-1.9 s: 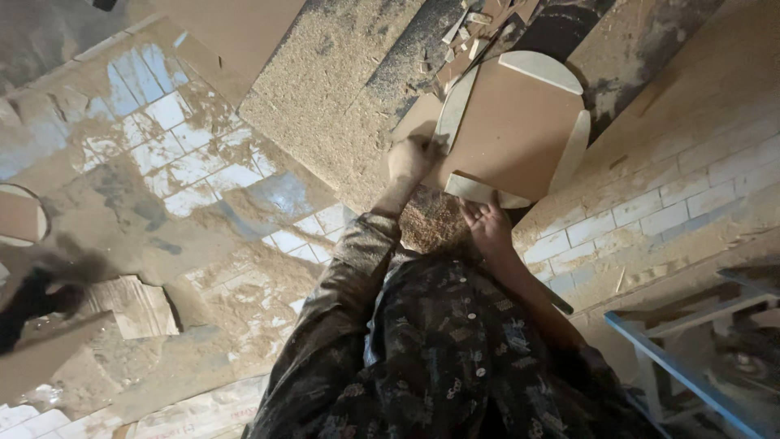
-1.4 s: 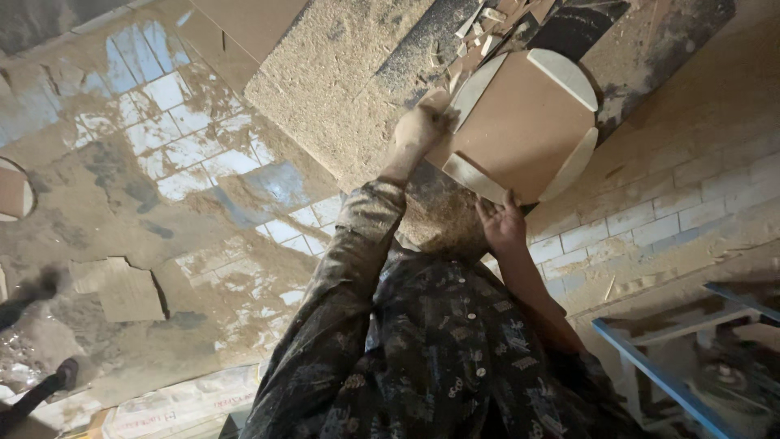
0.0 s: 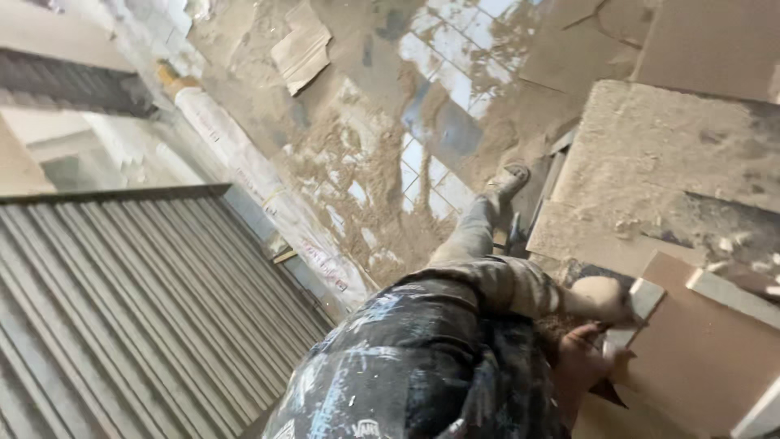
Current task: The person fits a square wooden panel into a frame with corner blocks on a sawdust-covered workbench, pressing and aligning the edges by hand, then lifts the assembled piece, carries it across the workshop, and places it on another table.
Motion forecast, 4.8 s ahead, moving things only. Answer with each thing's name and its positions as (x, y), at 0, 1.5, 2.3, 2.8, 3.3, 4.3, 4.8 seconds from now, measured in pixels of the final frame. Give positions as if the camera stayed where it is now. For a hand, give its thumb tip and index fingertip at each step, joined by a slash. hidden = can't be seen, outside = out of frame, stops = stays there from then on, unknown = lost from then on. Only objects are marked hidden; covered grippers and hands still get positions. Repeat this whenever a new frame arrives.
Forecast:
round wooden panel with pale edge blocks: (707, 360) (660, 348) (645, 348) (648, 347) (656, 353) (700, 375) (725, 383)
left hand: (640, 297)/(640, 304) (600, 307)/(586, 303) (592, 309)/(573, 304) (605, 304)/(585, 300) (616, 306)/(597, 301) (658, 311)/(644, 307) (693, 316)/(672, 311)
right hand: (637, 339)/(611, 315) (639, 423)/(621, 397) (620, 421)/(610, 399) (617, 415)/(603, 391) (614, 415)/(602, 390) (642, 427)/(635, 405) (671, 434)/(662, 414)

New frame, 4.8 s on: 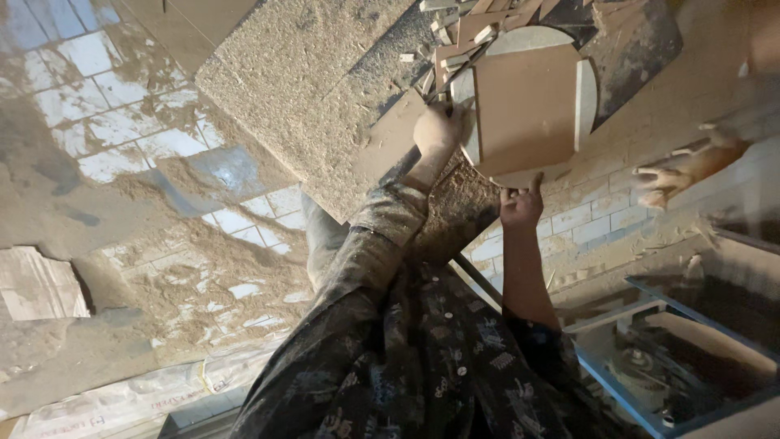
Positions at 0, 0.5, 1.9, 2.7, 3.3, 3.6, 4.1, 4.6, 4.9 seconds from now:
round wooden panel with pale edge blocks: (524, 107) (489, 136) (492, 139) (501, 134) (498, 134) (495, 139) (487, 145) (492, 142) (501, 134)
left hand: (464, 100)/(455, 109) (432, 135)/(421, 146) (430, 148)/(427, 155) (439, 139)/(433, 146) (440, 131)/(433, 135) (437, 131)/(424, 142) (425, 164)/(417, 175) (426, 154)/(421, 159) (436, 141)/(430, 152)
right hand: (545, 166)/(530, 160) (508, 195)/(493, 195) (492, 202)/(477, 203) (500, 197)/(482, 195) (498, 191)/(483, 189) (488, 200)/(471, 193) (475, 204)/(460, 205) (473, 202)/(454, 197) (481, 192)/(464, 188)

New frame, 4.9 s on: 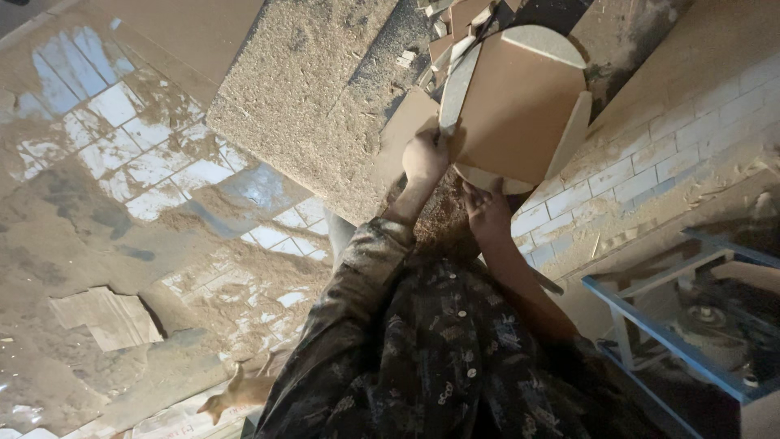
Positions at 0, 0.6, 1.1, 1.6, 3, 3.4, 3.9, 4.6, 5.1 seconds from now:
round wooden panel with pale edge blocks: (516, 110) (509, 117) (506, 124) (504, 124) (287, 240) (224, 285) outside outside outside
left hand: (448, 129)/(444, 141) (445, 122)/(437, 138) (438, 137)/(435, 146) (435, 123)/(428, 129) (212, 281)/(234, 278) (165, 311)/(190, 314) outside (71, 283)/(73, 294) outside
right hand: (503, 173)/(485, 171) (486, 181)/(464, 177) (475, 180)/(452, 184) (466, 176)/(440, 180) (366, 271)/(348, 245) (287, 252)/(289, 255) (225, 200)/(247, 200) (175, 154)/(202, 155) (49, 119)/(86, 120)

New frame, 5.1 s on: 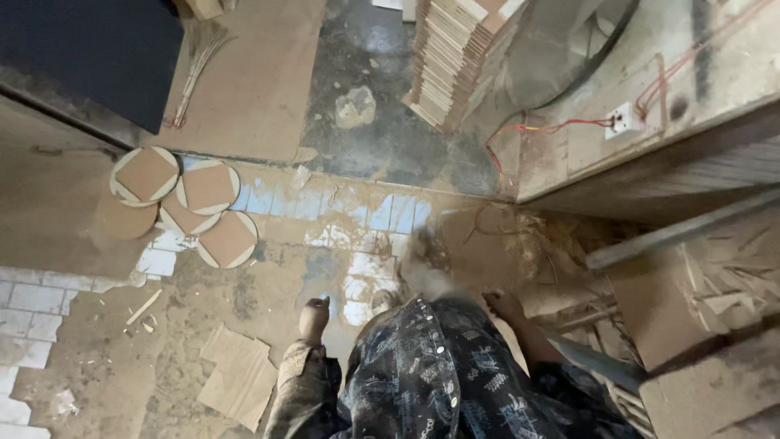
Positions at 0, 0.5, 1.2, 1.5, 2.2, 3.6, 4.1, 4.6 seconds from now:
square wooden panel with pale edge blocks: (494, 7) (494, 7) (471, 61) (434, 154) (432, 297) outside (647, 382) (686, 333)
left hand: (333, 287)/(325, 294) (317, 266)/(312, 274) (314, 168)/(305, 175) (350, 113)/(355, 128) (428, 249)/(429, 253) outside/(626, 427) outside (735, 413)/(752, 415)
right hand: (478, 289)/(483, 296) (462, 98)/(468, 82) (452, 70)/(457, 51) (412, 175)/(424, 161) (375, 333)/(408, 319) outside outside outside

